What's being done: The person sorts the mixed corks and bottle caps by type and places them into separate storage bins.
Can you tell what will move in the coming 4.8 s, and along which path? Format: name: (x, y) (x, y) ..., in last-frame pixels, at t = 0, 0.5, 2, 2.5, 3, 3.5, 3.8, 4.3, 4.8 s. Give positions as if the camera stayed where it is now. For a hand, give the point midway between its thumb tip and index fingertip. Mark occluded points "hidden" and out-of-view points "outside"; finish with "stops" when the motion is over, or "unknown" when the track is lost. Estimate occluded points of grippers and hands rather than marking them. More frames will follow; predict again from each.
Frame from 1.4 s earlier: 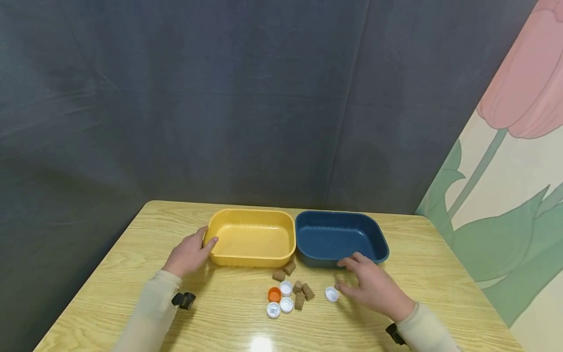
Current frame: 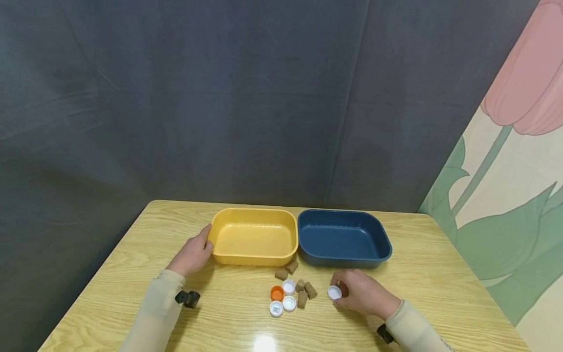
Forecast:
white bottle cap: (334, 292) (334, 278) (341, 229) (340, 231) (339, 237) stops
right hand: (340, 298) (340, 282) (347, 231) (347, 235) (346, 236) (337, 235) (329, 247) (318, 281) (317, 292)

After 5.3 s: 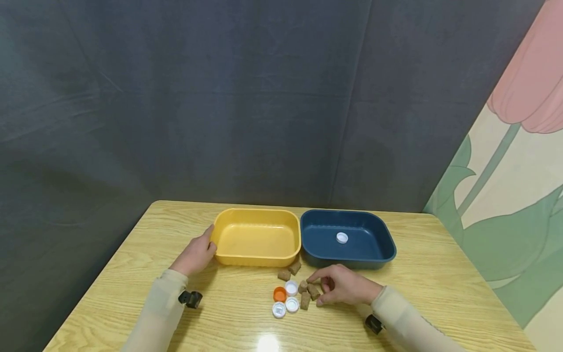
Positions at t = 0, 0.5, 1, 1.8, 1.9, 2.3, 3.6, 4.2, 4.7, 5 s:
brown cork: (313, 291) (314, 292) (315, 290) (309, 270) (306, 266) (293, 249) (274, 230) (273, 235) (273, 238) (268, 242)
right hand: (318, 294) (318, 296) (319, 293) (313, 273) (310, 269) (297, 252) (278, 233) (278, 237) stops

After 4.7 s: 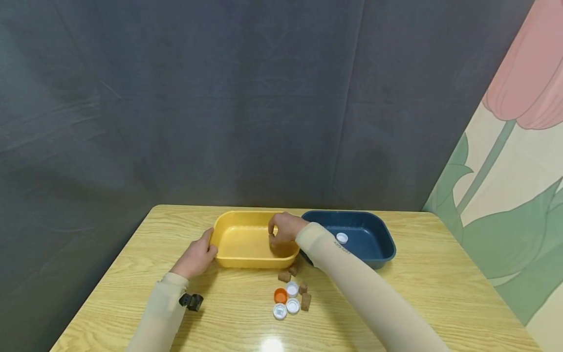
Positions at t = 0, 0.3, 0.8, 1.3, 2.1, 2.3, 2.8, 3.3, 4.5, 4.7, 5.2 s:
right hand: (277, 241) (276, 240) (276, 242) (289, 268) (305, 302) (306, 303) (306, 303) (307, 303) (308, 307) (306, 307) (300, 312)

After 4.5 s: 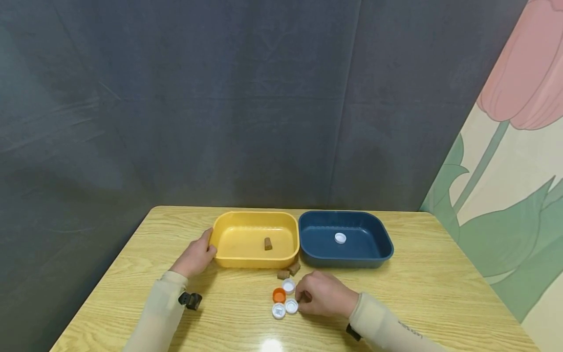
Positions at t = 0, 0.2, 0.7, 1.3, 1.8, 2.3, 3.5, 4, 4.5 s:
white bottle cap: (291, 306) (290, 306) (290, 306) (292, 305) (293, 297) (303, 267) (339, 227) (337, 231) (330, 232)
right hand: (307, 306) (305, 306) (299, 311) (300, 308) (300, 301) (311, 273) (345, 229) (345, 233) (343, 234)

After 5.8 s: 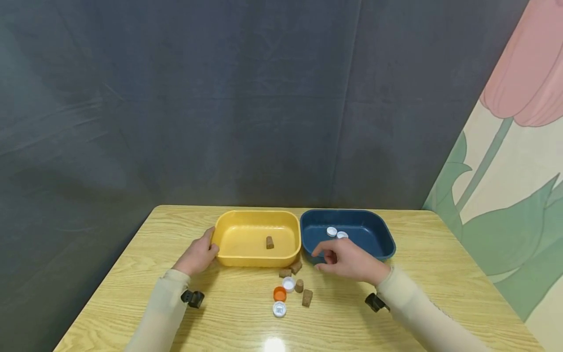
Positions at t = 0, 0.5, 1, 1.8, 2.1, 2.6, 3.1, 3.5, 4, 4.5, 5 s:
brown cork: (307, 298) (307, 298) (307, 298) (305, 299) (305, 299) (304, 301) (304, 302) (304, 303) (305, 302) (303, 295) (295, 275)
right hand: (320, 264) (316, 293) (314, 300) (311, 301) (311, 300) (311, 304) (311, 304) (312, 305) (313, 305) (310, 296) (302, 277)

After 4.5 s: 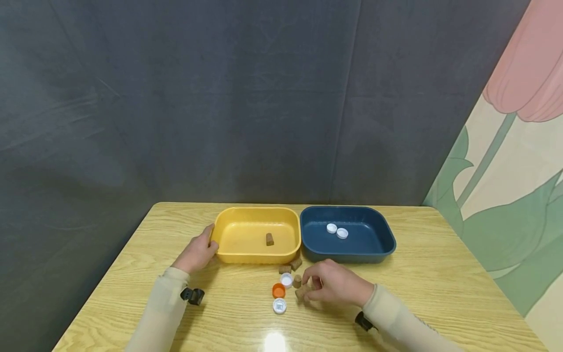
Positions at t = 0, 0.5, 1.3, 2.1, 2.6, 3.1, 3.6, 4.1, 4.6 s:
brown cork: (303, 292) (295, 273) (269, 236) (263, 232) (266, 235) (256, 242) stops
right hand: (310, 293) (302, 274) (277, 239) (271, 234) (272, 238) (273, 238) (269, 242) (275, 275) (286, 299)

